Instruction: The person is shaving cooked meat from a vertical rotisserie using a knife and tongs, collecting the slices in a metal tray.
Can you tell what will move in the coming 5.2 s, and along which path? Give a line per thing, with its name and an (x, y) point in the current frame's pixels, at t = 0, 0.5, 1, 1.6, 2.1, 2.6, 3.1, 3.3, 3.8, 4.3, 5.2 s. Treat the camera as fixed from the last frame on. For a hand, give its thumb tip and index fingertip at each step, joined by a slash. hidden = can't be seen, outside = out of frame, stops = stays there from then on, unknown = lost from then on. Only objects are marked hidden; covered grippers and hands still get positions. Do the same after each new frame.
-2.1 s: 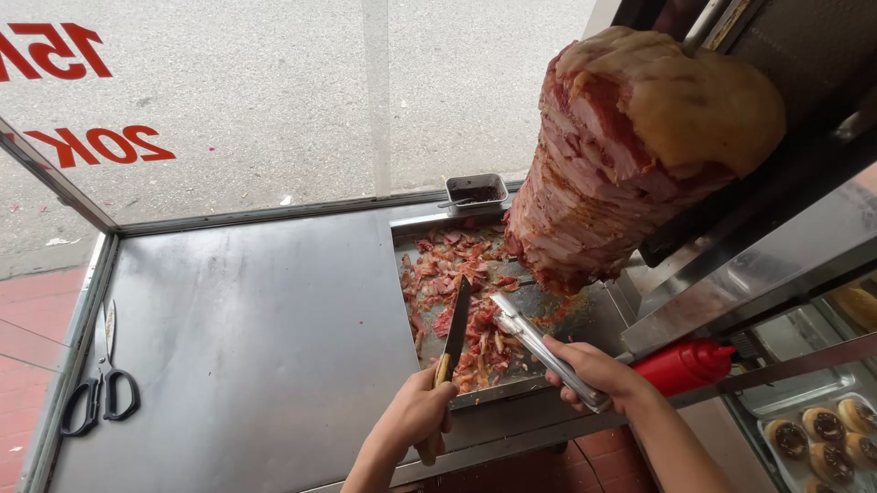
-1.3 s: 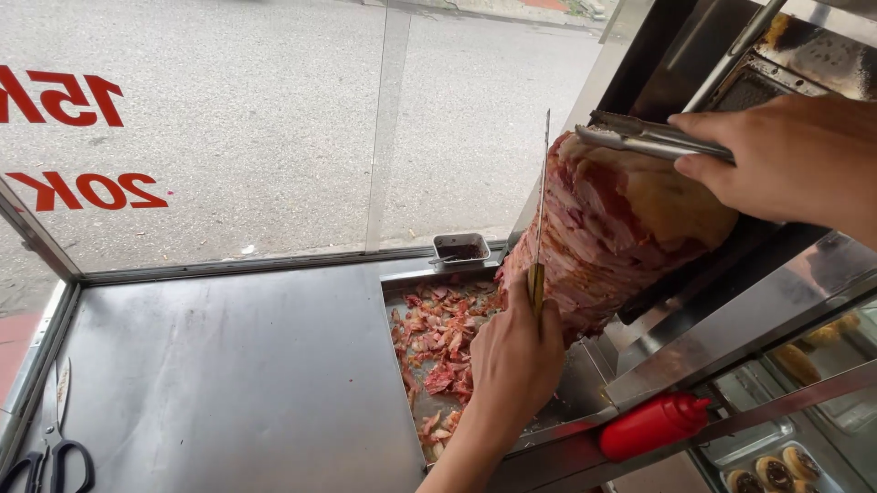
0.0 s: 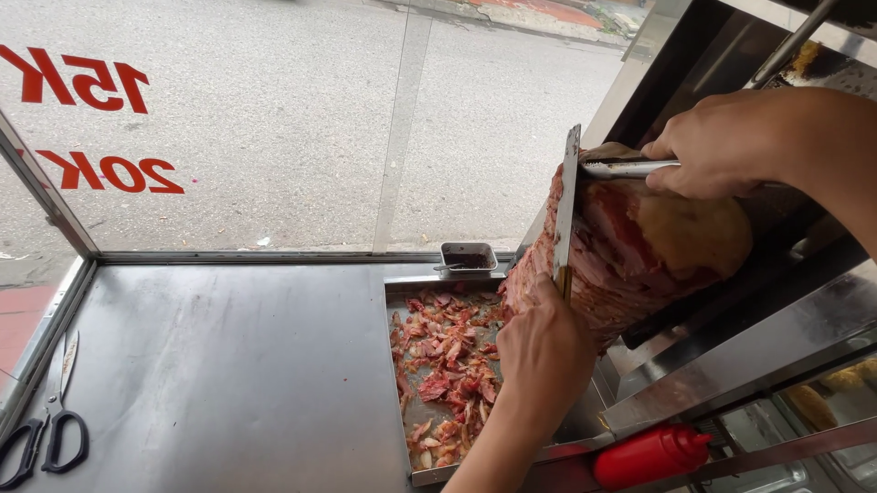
wooden-handled carving knife: (566, 230) (566, 202) (560, 196) (556, 277) (555, 258) (552, 230) (559, 286) (560, 289) (552, 278) (546, 274) (533, 322)
metal tongs: (641, 168) (639, 174) (641, 174) (643, 179) (658, 182) (663, 183) (664, 193) (667, 194) (677, 187) (673, 189) (668, 197)
left hand: (564, 305)/(537, 281) (575, 266)/(558, 276) (579, 266)/(557, 273) (574, 355)/(537, 322) (569, 331)/(535, 300) (567, 303)/(555, 309) (573, 369)/(534, 332) (577, 369)/(544, 336) (566, 350)/(536, 320) (559, 343)/(536, 333) (541, 393)/(513, 369)
right hand: (657, 180)/(658, 156) (661, 187)/(659, 168) (665, 186)/(675, 161) (667, 197)/(678, 166) (686, 199)/(689, 168) (688, 205)/(695, 169) (692, 215)/(696, 180) (694, 218)/(698, 182) (705, 214)/(700, 174) (697, 218)/(701, 178) (694, 223)/(695, 186)

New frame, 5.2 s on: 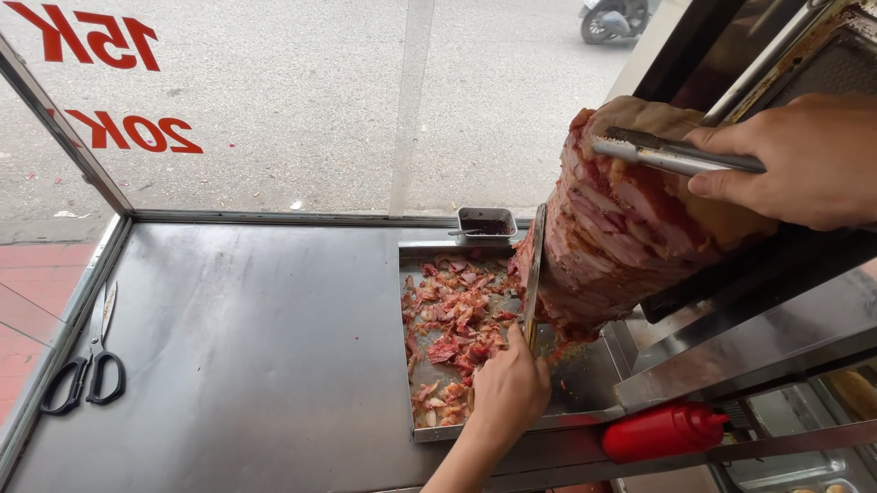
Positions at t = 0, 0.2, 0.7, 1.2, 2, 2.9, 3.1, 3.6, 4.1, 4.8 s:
wooden-handled carving knife: (533, 288) (540, 251) (532, 266) (524, 305) (519, 299) (463, 317) (461, 301) (468, 259) (527, 205) (550, 179)
metal tongs: (677, 153) (685, 154) (682, 157) (684, 159) (690, 169) (724, 200) (656, 263) (662, 227) (634, 140) (621, 127)
left hand: (537, 358)/(512, 334) (545, 307)/(529, 312) (532, 329)/(521, 328) (525, 374)/(496, 340) (521, 358)/(505, 356) (446, 385)/(442, 388) (451, 374)/(452, 348) (454, 335)/(454, 297) (526, 289)/(512, 276) (558, 265)/(543, 264)
right hand: (701, 180)/(709, 141) (709, 183)/(714, 143) (706, 186)/(716, 141) (708, 188)/(714, 141) (716, 201)/(722, 148) (753, 261)/(763, 177) (699, 325)/(702, 262) (704, 263)/(712, 216) (677, 152)/(702, 147) (647, 132)/(674, 117)

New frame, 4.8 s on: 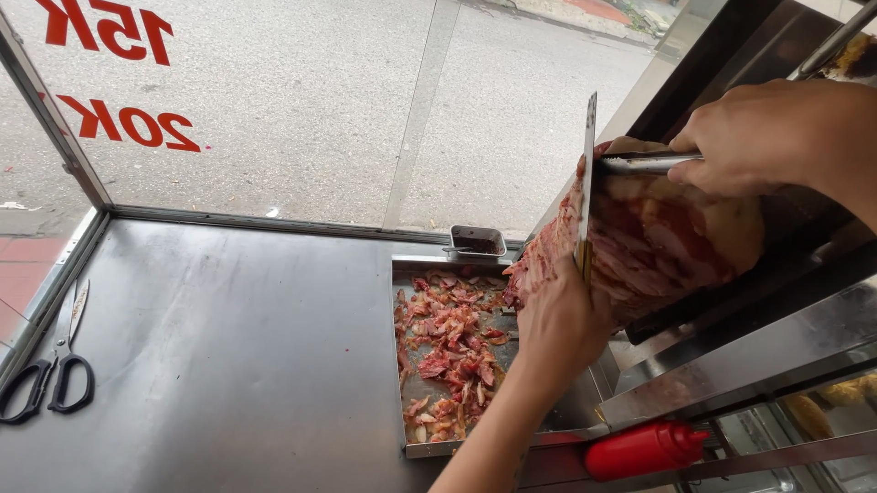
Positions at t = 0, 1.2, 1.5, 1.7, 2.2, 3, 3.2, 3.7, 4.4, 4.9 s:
wooden-handled carving knife: (586, 205) (581, 225) (576, 241) (572, 277) (567, 285) (567, 289) (566, 284) (558, 313) (557, 269) (545, 308)
metal tongs: (655, 163) (668, 173) (674, 172) (668, 173) (665, 180) (677, 189) (674, 187) (685, 196) stops
left hand: (592, 287)/(575, 286) (590, 302)/(572, 297) (586, 315)/(567, 313) (581, 358)/(554, 325) (579, 359)/(556, 341) (576, 361)/(542, 336) (575, 356)/(551, 348) (562, 385)/(537, 362) (567, 325)/(543, 332) (547, 379)/(525, 359)
right hand: (683, 170)/(703, 158) (697, 193)/(715, 159) (705, 192)/(714, 158) (692, 191)/(710, 158) (692, 194)/(711, 170) (706, 205)/(723, 176) (709, 204)/(723, 178) (716, 216)/(724, 188) (716, 226)/(728, 192) (712, 226)/(725, 189)

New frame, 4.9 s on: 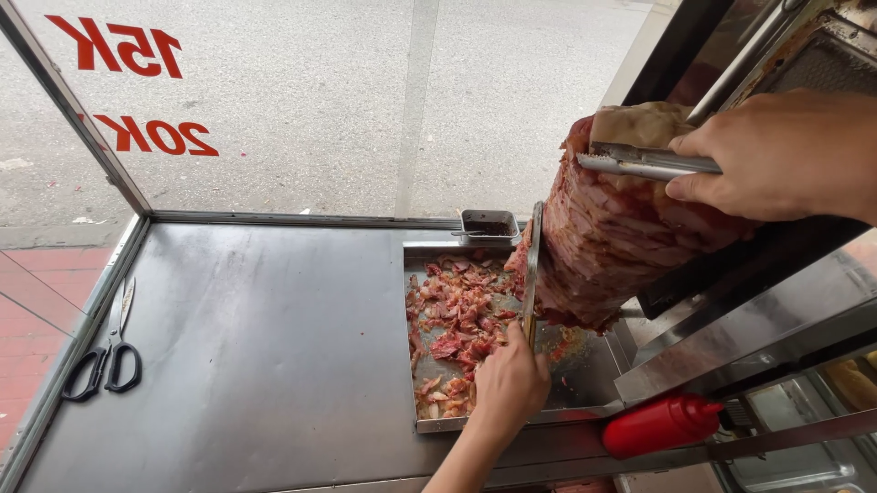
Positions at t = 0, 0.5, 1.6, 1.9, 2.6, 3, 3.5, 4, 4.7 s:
wooden-handled carving knife: (532, 285) (526, 288) (517, 283) (518, 267) (513, 286) (510, 284) (500, 315) (434, 338) (378, 329)
metal tongs: (650, 163) (653, 172) (666, 180) (672, 179) (668, 177) (669, 180) (668, 193) (704, 240) (498, 320)
left hand: (534, 355)/(514, 336) (534, 355)/(513, 334) (521, 341)/(510, 343) (522, 322)/(509, 325) (515, 336)/(505, 341) (515, 330)/(506, 336) (501, 369)/(496, 368) (425, 389)/(422, 395) (357, 372)/(362, 375)
right hand: (678, 186)/(696, 148) (684, 198)/(700, 164) (695, 210)/(698, 179) (702, 211)/(696, 181) (695, 213)/(694, 176) (699, 215)/(699, 173) (696, 224)/(705, 176) (716, 294)/(742, 228) (495, 339)/(498, 343)

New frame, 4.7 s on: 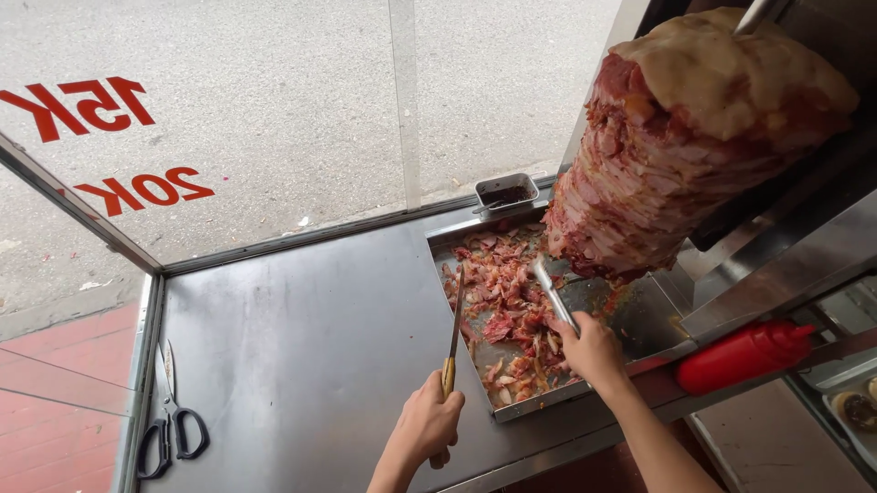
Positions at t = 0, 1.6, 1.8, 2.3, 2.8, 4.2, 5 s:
wooden-handled carving knife: (452, 349) (520, 332) (520, 332) (520, 332) (479, 321) (621, 176) (604, 194)
metal tongs: (559, 304) (621, 346) (664, 330) (610, 343) (642, 331) (678, 81) (674, 90)
right hand: (563, 325)/(565, 327) (619, 334)/(614, 357) (642, 387)/(679, 401) (620, 382)/(637, 362) (656, 367)/(669, 350) (712, 81)/(726, 59) (716, 85)/(718, 58)

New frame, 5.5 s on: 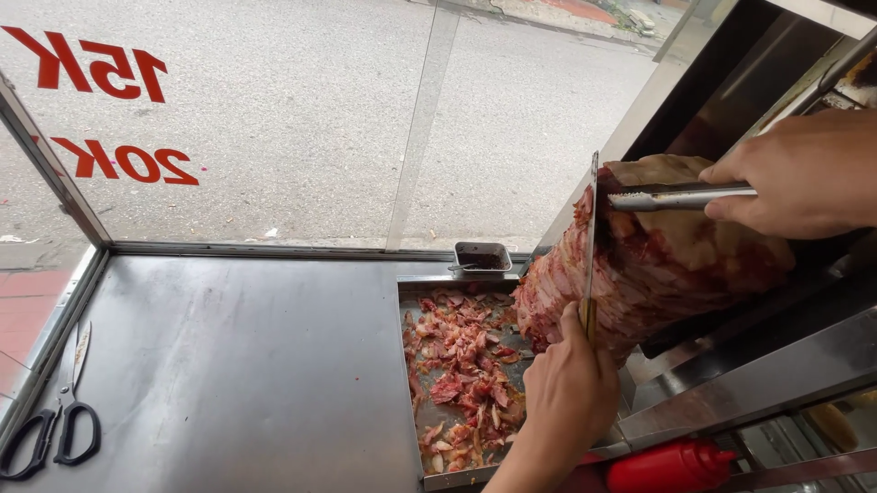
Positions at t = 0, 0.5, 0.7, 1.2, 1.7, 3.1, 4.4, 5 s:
wooden-handled carving knife: (591, 260) (596, 229) (597, 243) (592, 286) (596, 291) (586, 284) (533, 358) (565, 322)
metal tongs: (678, 196) (690, 200) (684, 197) (688, 201) (688, 202) (697, 213) (719, 240) (731, 246)
left hand: (597, 339)/(567, 303) (607, 308)/(577, 290) (603, 323)/(577, 305) (600, 363)/(563, 322) (604, 369)/(570, 340) (584, 355)/(566, 352) (525, 415)/(496, 386) (564, 391)/(535, 361)
right hand: (720, 207)/(722, 184) (728, 212)/(731, 190) (722, 213)/(727, 184) (726, 219)/(730, 188) (725, 220)/(732, 190) (736, 238)/(742, 207) (756, 267)/(754, 232) (765, 278)/(746, 251)

